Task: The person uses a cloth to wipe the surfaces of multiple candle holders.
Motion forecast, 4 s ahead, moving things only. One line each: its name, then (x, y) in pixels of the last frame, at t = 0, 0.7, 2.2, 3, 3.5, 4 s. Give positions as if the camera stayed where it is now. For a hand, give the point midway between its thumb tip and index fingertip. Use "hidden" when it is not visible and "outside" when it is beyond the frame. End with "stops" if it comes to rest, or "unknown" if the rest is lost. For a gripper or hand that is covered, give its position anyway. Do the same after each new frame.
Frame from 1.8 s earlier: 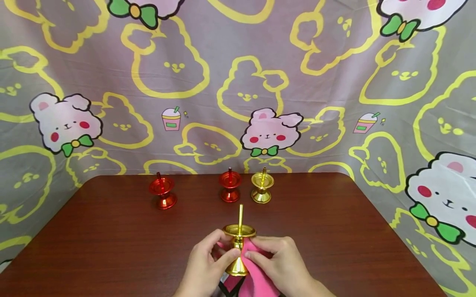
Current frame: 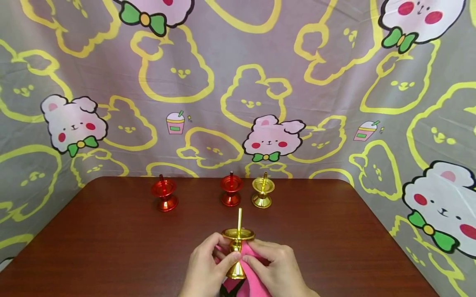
gold candle holder: (237, 248) (238, 250) (239, 239) (236, 244) (234, 244) (239, 235)
pink cloth: (251, 275) (253, 274) (256, 265) (253, 267) (250, 268) (255, 263)
left hand: (237, 251) (231, 246) (233, 240) (231, 244) (235, 245) (233, 236)
right hand: (241, 253) (247, 249) (246, 240) (243, 244) (238, 245) (246, 235)

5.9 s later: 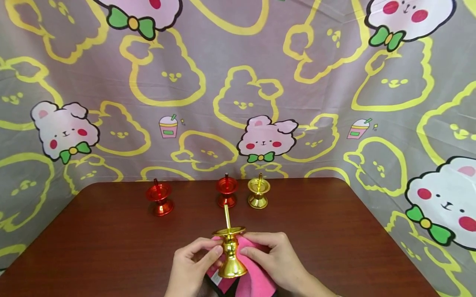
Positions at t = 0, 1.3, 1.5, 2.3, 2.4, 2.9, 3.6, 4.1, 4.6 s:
gold candle holder: (231, 247) (229, 250) (229, 250) (227, 247) (224, 242) (199, 218) (195, 198) stops
left hand: (222, 247) (232, 248) (232, 249) (228, 246) (224, 242) (200, 217) (196, 199) (194, 197) (191, 204)
right hand: (238, 246) (232, 253) (232, 254) (238, 251) (240, 251) (256, 259) (259, 269) stops

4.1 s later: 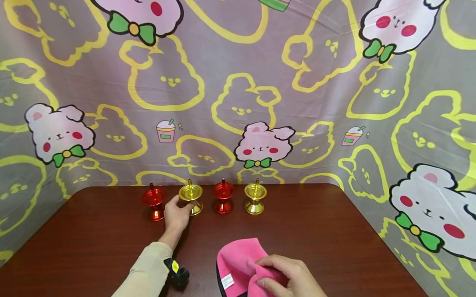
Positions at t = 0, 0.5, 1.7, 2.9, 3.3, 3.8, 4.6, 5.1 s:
red candle holder: (224, 197) (224, 197) (223, 197) (218, 247) (227, 264) (226, 270) (232, 274) (234, 271)
pink cloth: (245, 268) (245, 268) (244, 270) (254, 258) (251, 257) (248, 270) (252, 272) (252, 269)
left hand: (191, 201) (188, 208) (224, 200) (220, 248) (228, 265) (229, 271) (236, 277) (239, 269)
right hand: (255, 277) (256, 277) (258, 287) (260, 236) (255, 234) (241, 263) (244, 273) (243, 264)

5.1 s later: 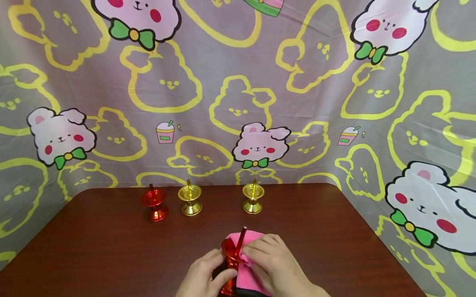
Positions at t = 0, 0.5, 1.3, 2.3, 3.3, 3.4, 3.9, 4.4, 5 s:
red candle holder: (232, 266) (228, 258) (230, 261) (232, 265) (232, 251) (232, 249) (235, 256) (233, 258) (231, 253)
left hand: (237, 265) (233, 261) (236, 264) (234, 270) (235, 253) (237, 253) (234, 253) (235, 263) (234, 259)
right hand: (240, 260) (242, 258) (242, 258) (242, 263) (240, 246) (239, 244) (248, 247) (243, 250) (241, 249)

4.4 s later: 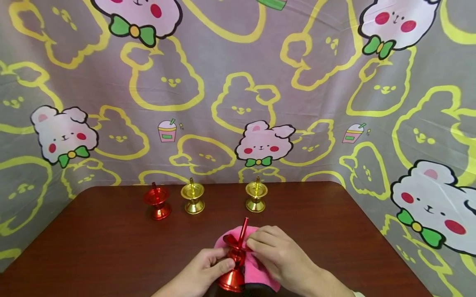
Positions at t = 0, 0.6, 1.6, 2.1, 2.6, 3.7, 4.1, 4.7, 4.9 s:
pink cloth: (254, 261) (249, 263) (254, 264) (253, 267) stops

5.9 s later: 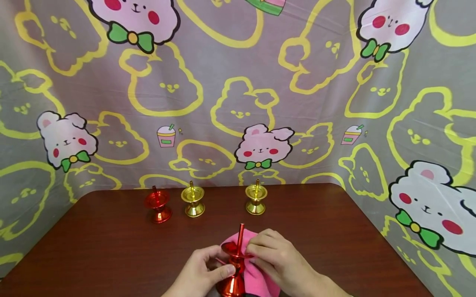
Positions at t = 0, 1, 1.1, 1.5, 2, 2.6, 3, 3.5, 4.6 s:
red candle holder: (236, 264) (233, 255) (234, 254) (234, 254) (232, 262) (232, 263) (231, 260) (229, 257) (233, 257)
left hand: (235, 267) (237, 257) (237, 256) (235, 254) (234, 262) (236, 264) (240, 261) (237, 262) (236, 258)
right hand: (245, 260) (241, 248) (240, 250) (240, 251) (241, 259) (240, 261) (239, 256) (235, 258) (247, 252)

